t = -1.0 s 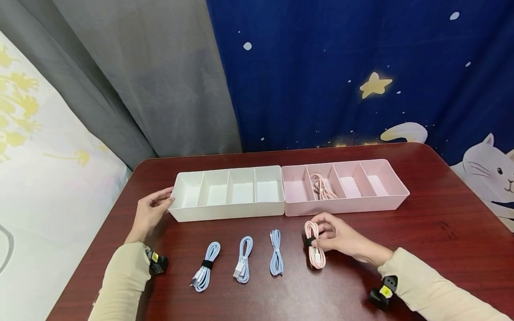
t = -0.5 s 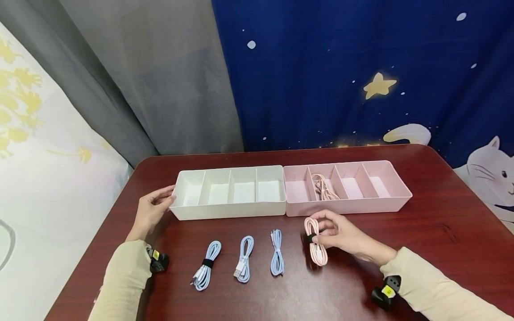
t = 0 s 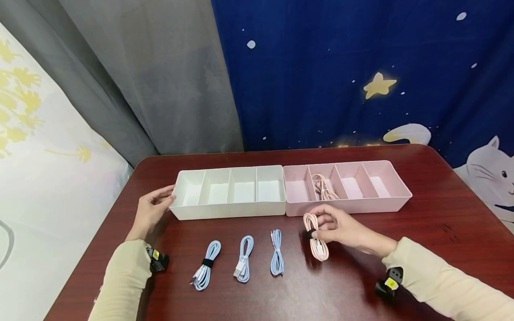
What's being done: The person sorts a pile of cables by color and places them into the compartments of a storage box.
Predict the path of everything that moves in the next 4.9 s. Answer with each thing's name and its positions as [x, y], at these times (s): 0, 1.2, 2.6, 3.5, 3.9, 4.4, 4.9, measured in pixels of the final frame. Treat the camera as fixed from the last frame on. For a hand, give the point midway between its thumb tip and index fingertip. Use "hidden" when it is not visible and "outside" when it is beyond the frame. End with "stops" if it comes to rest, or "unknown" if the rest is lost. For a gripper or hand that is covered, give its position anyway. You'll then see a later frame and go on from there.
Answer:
coiled pink cable with black strap: [316, 236] [310, 221] [310, 192] [307, 183] [306, 181] [303, 180] [301, 180]
right hand: [307, 228] [301, 212] [303, 183] [299, 174] [298, 173] stops

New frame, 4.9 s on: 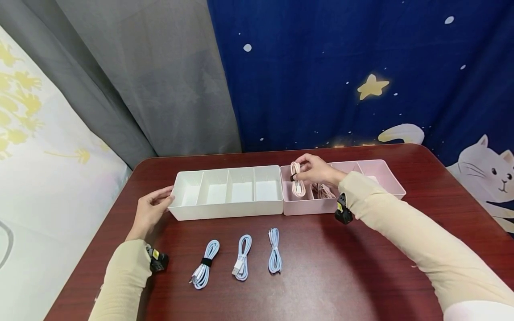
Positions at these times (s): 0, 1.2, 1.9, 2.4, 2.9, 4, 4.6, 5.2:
coiled pink cable with black strap: [297, 179] [289, 183] [289, 186] stops
right hand: [291, 172] [283, 176] [282, 178] [281, 179] [281, 179] [284, 180] [290, 182] [290, 192]

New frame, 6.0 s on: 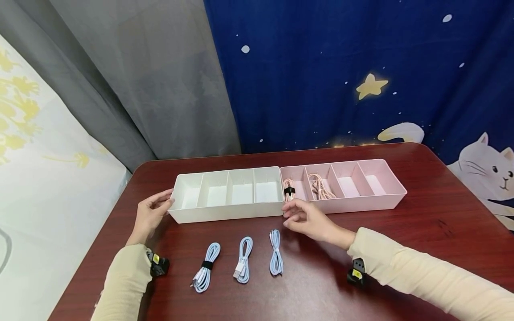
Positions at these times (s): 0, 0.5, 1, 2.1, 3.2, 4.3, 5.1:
right hand: [280, 217] [276, 228] [275, 235] [274, 240] stops

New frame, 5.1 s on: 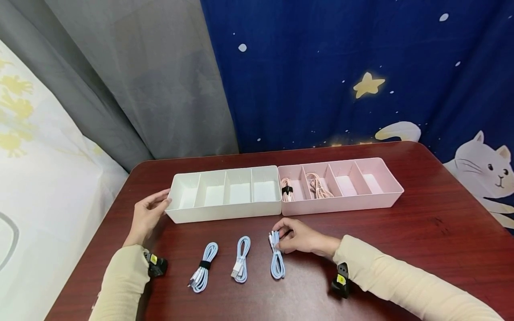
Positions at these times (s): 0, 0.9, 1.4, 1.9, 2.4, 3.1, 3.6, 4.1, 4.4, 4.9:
coiled light blue cable: [276, 254] [276, 252] [276, 252] [276, 251] [278, 250] [283, 256] [284, 251] [281, 246] [280, 241] [276, 231]
right hand: [271, 242] [271, 239] [270, 238] [269, 237] [270, 235] [274, 242] [273, 237] [271, 232] [271, 227] [268, 216]

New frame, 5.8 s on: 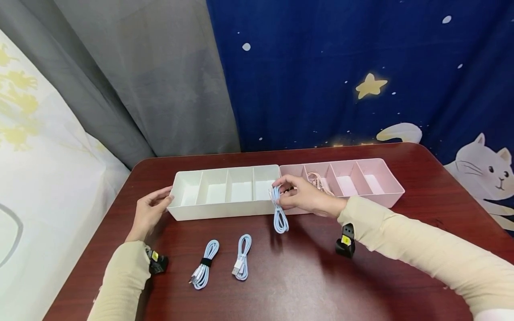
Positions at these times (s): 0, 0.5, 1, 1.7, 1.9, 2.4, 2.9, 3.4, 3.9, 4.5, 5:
coiled light blue cable: [278, 210] [277, 199] [273, 192] [270, 187] [270, 186] [265, 183] [264, 181] [266, 180] [265, 180] [262, 184] [260, 185]
right hand: [271, 196] [271, 186] [265, 179] [262, 174] [262, 173] [259, 171] [258, 169] [258, 168] [258, 169] [255, 174] [253, 177]

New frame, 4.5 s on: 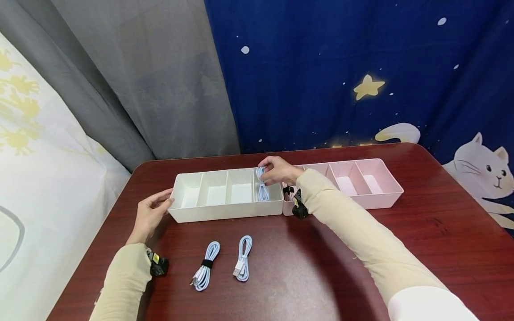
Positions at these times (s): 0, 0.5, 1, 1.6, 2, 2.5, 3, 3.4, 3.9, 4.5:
right hand: [255, 175] [252, 178] [252, 180] [252, 181] [251, 182] [251, 180] [252, 178] [253, 179] [258, 184] [257, 195]

